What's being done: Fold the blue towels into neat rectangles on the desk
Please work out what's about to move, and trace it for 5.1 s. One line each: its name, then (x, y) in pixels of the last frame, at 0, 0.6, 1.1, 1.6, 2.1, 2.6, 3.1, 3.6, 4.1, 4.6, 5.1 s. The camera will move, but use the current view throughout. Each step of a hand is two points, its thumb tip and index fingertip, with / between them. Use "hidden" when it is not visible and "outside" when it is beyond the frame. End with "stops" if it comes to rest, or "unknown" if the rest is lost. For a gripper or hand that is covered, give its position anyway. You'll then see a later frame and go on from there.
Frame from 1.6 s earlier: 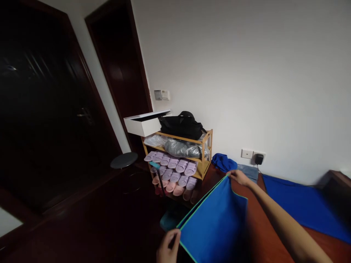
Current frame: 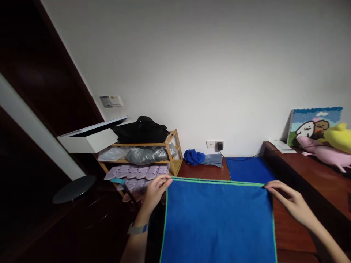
blue towel with green trim: (219, 223) (207, 204) (203, 213) (201, 208) (208, 208) (208, 206) (208, 203) stops
left hand: (171, 180)/(170, 179) (192, 199)/(194, 193) (187, 220)/(185, 213) (193, 213)/(190, 203) (205, 198)/(204, 189) (212, 186)/(211, 180) (203, 179)/(202, 173) (213, 180)/(213, 174) (198, 186)/(196, 179) (219, 191)/(219, 184) (196, 204)/(193, 194)
right hand: (269, 191)/(266, 190) (225, 212)/(227, 202) (228, 210)/(225, 199) (218, 198)/(220, 189) (217, 189)/(219, 182) (218, 184)/(221, 177) (218, 180)/(220, 174) (218, 180)/(221, 174) (218, 180)/(221, 174) (220, 191)/(221, 184) (220, 191)/(222, 184)

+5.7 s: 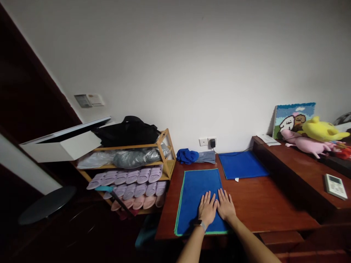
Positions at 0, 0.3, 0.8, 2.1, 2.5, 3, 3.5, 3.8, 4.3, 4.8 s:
left hand: (216, 202)/(215, 193) (199, 213)/(198, 201) (192, 217)/(189, 206) (191, 214)/(188, 202) (213, 199)/(210, 189) (189, 200)/(185, 191) (205, 190)/(202, 182) (191, 191)/(187, 183) (203, 179)/(200, 172) (189, 176)/(186, 172)
right hand: (217, 201)/(218, 191) (216, 199)/(219, 190) (220, 214)/(223, 203) (218, 200)/(220, 191) (217, 201)/(220, 192) (215, 189)/(217, 182) (215, 190)/(217, 182) (213, 183)/(215, 176) (212, 176)/(214, 170) (212, 175)/(214, 169)

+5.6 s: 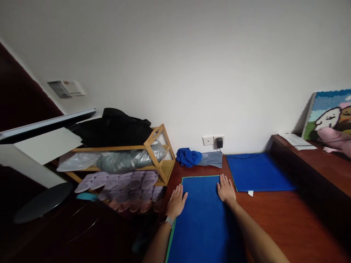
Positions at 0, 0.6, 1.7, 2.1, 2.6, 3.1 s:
left hand: (187, 193)/(183, 184) (217, 211)/(214, 197) (198, 240)/(196, 221) (187, 245)/(186, 225) (198, 254)/(196, 231) (193, 257)/(191, 233)
right hand: (218, 183)/(221, 175) (221, 205)/(224, 194) (225, 229)/(228, 213) (228, 250)/(230, 229) (228, 251)/(230, 230) outside/(230, 242)

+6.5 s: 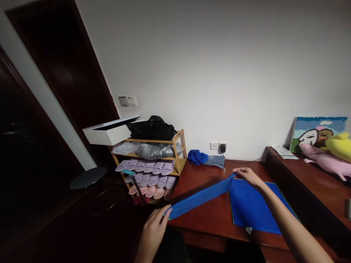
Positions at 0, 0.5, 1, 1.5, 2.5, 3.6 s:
blue towel with green trim: (202, 197) (231, 227) (276, 242) (264, 163) (263, 200) (262, 203)
right hand: (234, 171)/(232, 171) (300, 196)/(291, 190) (348, 207)/(334, 203) (308, 161)/(308, 166) (313, 229)/(308, 226) (245, 195)/(247, 187)

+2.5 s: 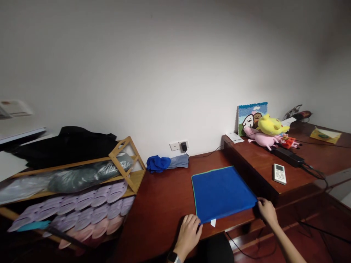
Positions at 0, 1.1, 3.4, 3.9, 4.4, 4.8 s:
blue towel with green trim: (222, 193) (223, 194) (208, 172) stops
plain royal blue towel: (158, 164) (158, 164) (170, 227) (175, 245) outside outside
left hand: (200, 222)/(202, 224) (172, 207)/(173, 198) unknown
right hand: (260, 200)/(257, 198) (209, 192)/(211, 183) (186, 210)/(188, 198) (182, 255)/(175, 230) (185, 256)/(176, 246) outside/(172, 259)

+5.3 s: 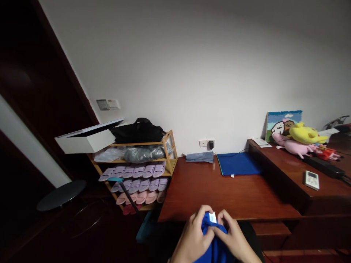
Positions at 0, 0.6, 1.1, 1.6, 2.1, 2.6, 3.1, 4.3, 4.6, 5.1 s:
plain royal blue towel: (213, 240) (211, 230) (194, 225) (188, 220) (216, 234) (215, 178) (212, 188) (212, 203) (214, 204) (216, 202)
left hand: (208, 226)/(215, 216) (206, 221)/(212, 218) (169, 197)/(175, 194) (128, 197)/(131, 192) (140, 211)/(144, 207) (163, 162)/(166, 160) (168, 207)/(172, 203) (181, 183)/(181, 178) stops
right hand: (213, 226)/(219, 227) (210, 228)/(217, 230) (219, 252)/(222, 244) (269, 235)/(270, 234) (306, 231)/(303, 224) (274, 162)/(271, 161) (264, 204)/(260, 203) (241, 182)/(241, 177) (243, 183)/(244, 177) (201, 183)/(202, 176)

